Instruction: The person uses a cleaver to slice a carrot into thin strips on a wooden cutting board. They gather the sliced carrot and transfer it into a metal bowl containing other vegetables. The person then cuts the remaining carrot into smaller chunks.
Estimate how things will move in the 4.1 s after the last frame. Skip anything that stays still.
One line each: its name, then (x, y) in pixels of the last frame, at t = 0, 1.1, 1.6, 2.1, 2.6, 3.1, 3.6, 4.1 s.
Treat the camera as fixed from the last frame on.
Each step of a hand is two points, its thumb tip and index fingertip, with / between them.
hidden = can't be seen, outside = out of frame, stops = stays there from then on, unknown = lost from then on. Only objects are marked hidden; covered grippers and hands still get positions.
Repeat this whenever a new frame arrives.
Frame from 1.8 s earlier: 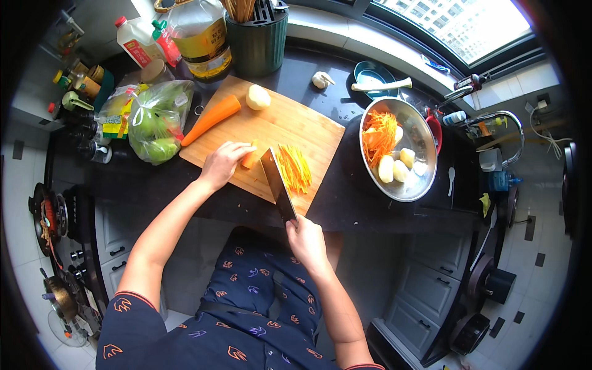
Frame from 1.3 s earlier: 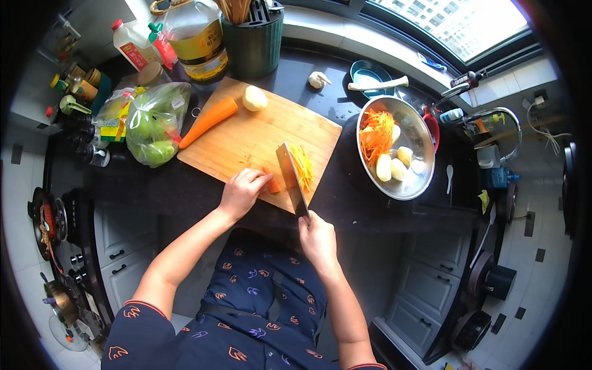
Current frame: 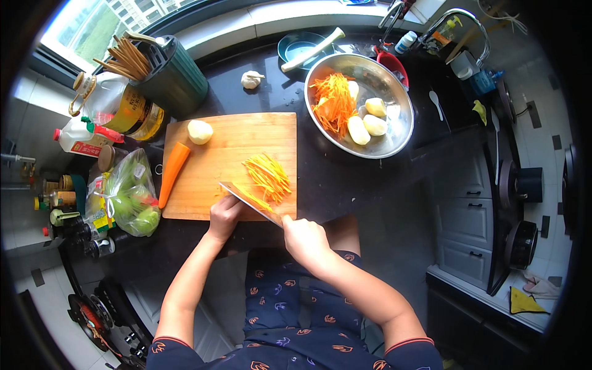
cleaver with wooden handle: (253, 203) (253, 204) (251, 199) (246, 195) (245, 193) (252, 197) stops
right hand: (288, 227)/(290, 226) (292, 231)/(292, 231) (289, 225)/(290, 224) (281, 219)/(283, 220) stops

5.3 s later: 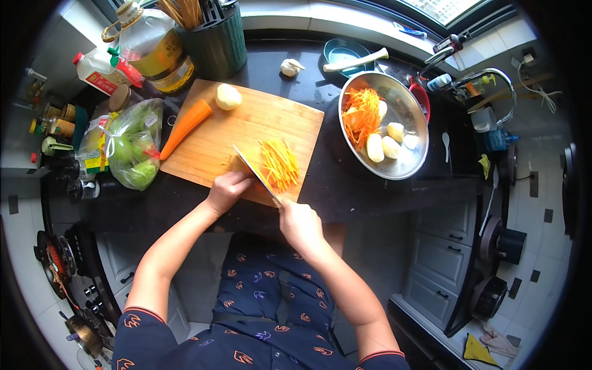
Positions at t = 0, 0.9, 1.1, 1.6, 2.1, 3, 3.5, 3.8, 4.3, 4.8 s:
cleaver with wooden handle: (259, 177) (254, 169) (260, 170) (255, 165) (262, 175) (257, 173) (262, 175) (257, 167) (263, 175) (263, 171)
right hand: (284, 209)/(285, 211) (278, 200)/(281, 203) (280, 204)/(284, 205) (274, 197)/(278, 200) (282, 209)/(286, 211) (278, 205)/(281, 205) (283, 206)/(285, 208) (276, 197)/(280, 200) (282, 208)/(287, 209) (282, 203)/(286, 206)

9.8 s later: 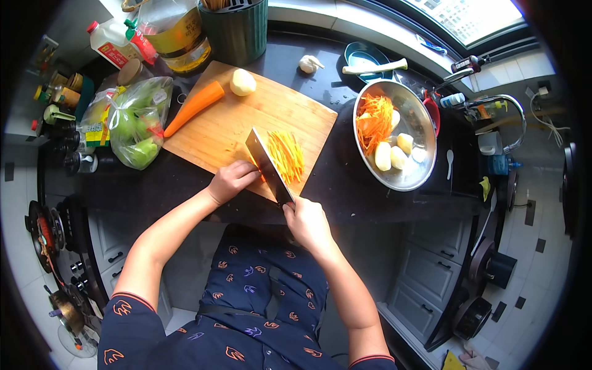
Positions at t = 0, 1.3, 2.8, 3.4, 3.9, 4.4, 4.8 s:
cleaver with wooden handle: (270, 169) (266, 170) (272, 188) (272, 196) (275, 195) (277, 195) (280, 195)
left hand: (251, 178)/(257, 173) (249, 180)/(255, 176) (242, 175)/(245, 171) (254, 172)/(258, 168) (273, 178)/(275, 174) (253, 165)/(253, 163) (243, 166)/(247, 162)
right hand: (285, 205)/(290, 206) (283, 206)/(287, 208) (306, 198)/(304, 192) (310, 206)/(305, 198) (311, 205)/(307, 198) (315, 207)/(312, 200) (323, 207)/(318, 200)

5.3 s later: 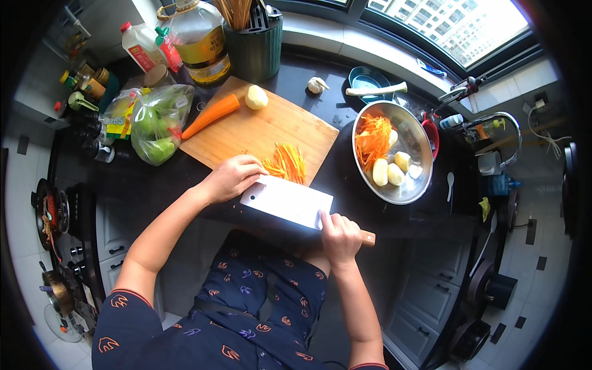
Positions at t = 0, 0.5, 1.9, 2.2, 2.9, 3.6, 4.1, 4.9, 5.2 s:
cleaver with wooden handle: (290, 203) (295, 199) (296, 189) (366, 167) (396, 159) (406, 166) (407, 168) (414, 169) (409, 171)
bunch of thin carrot strips: (288, 164) (288, 164) (292, 168) (374, 134) (380, 142) (378, 138) (378, 138) (376, 134) (373, 140)
left hand: (259, 179)/(264, 175) (239, 161)/(242, 154) (291, 180)/(280, 162) (364, 151)/(361, 128) (376, 141)/(380, 131) (392, 146)/(390, 138) (388, 144)/(387, 140) (385, 164)/(389, 157) (356, 164)/(360, 150)
right hand: (328, 219)/(324, 210) (330, 220)/(329, 212) (303, 213)/(306, 217) (363, 195)/(364, 201) (391, 186)/(392, 186) (398, 197)/(395, 200) (399, 200)/(396, 204) (400, 201)/(399, 204) (393, 205)/(393, 209)

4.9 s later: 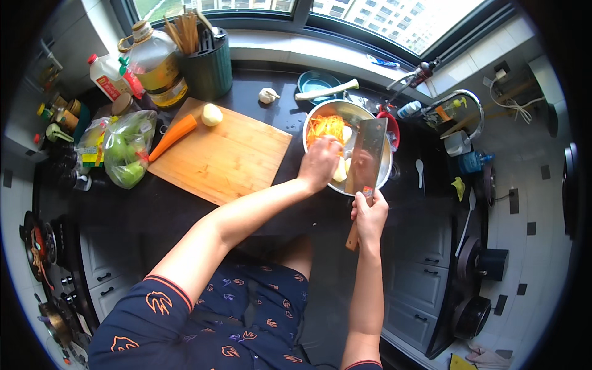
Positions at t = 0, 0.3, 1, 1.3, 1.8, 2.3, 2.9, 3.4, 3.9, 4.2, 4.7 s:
cleaver with wooden handle: (366, 159) (360, 161) (285, 170) (290, 177) (288, 182) (286, 183) (267, 183) (257, 187) (253, 186) (251, 183) (246, 175)
long tapered carrot: (174, 135) (174, 135) (178, 133) (183, 155) (188, 165) (188, 170) (234, 185) (232, 186) (235, 185) (234, 185) (230, 181)
wooden cutting board: (221, 154) (221, 154) (221, 154) (233, 170) stops
peeled potato: (212, 115) (212, 115) (212, 115) (218, 130) (219, 136) stops
left hand: (340, 160)/(342, 153) (310, 164)/(313, 150) (200, 126)/(177, 118) (203, 145)/(177, 138) (202, 164)/(177, 149) (195, 182)/(185, 170) (236, 195)/(231, 174) (233, 194)/(226, 175) (231, 194)/(228, 178) (231, 194)/(227, 179) (229, 186)/(224, 174)
right hand: (358, 192)/(357, 195) (350, 196)/(350, 200) (285, 207)/(287, 208) (289, 211)/(290, 213) (292, 217)/(293, 213) (296, 213)/(298, 209) (281, 221)/(285, 218) (272, 222)/(276, 219) (267, 222)/(272, 220) (266, 218)/(270, 217) (257, 205)/(260, 205)

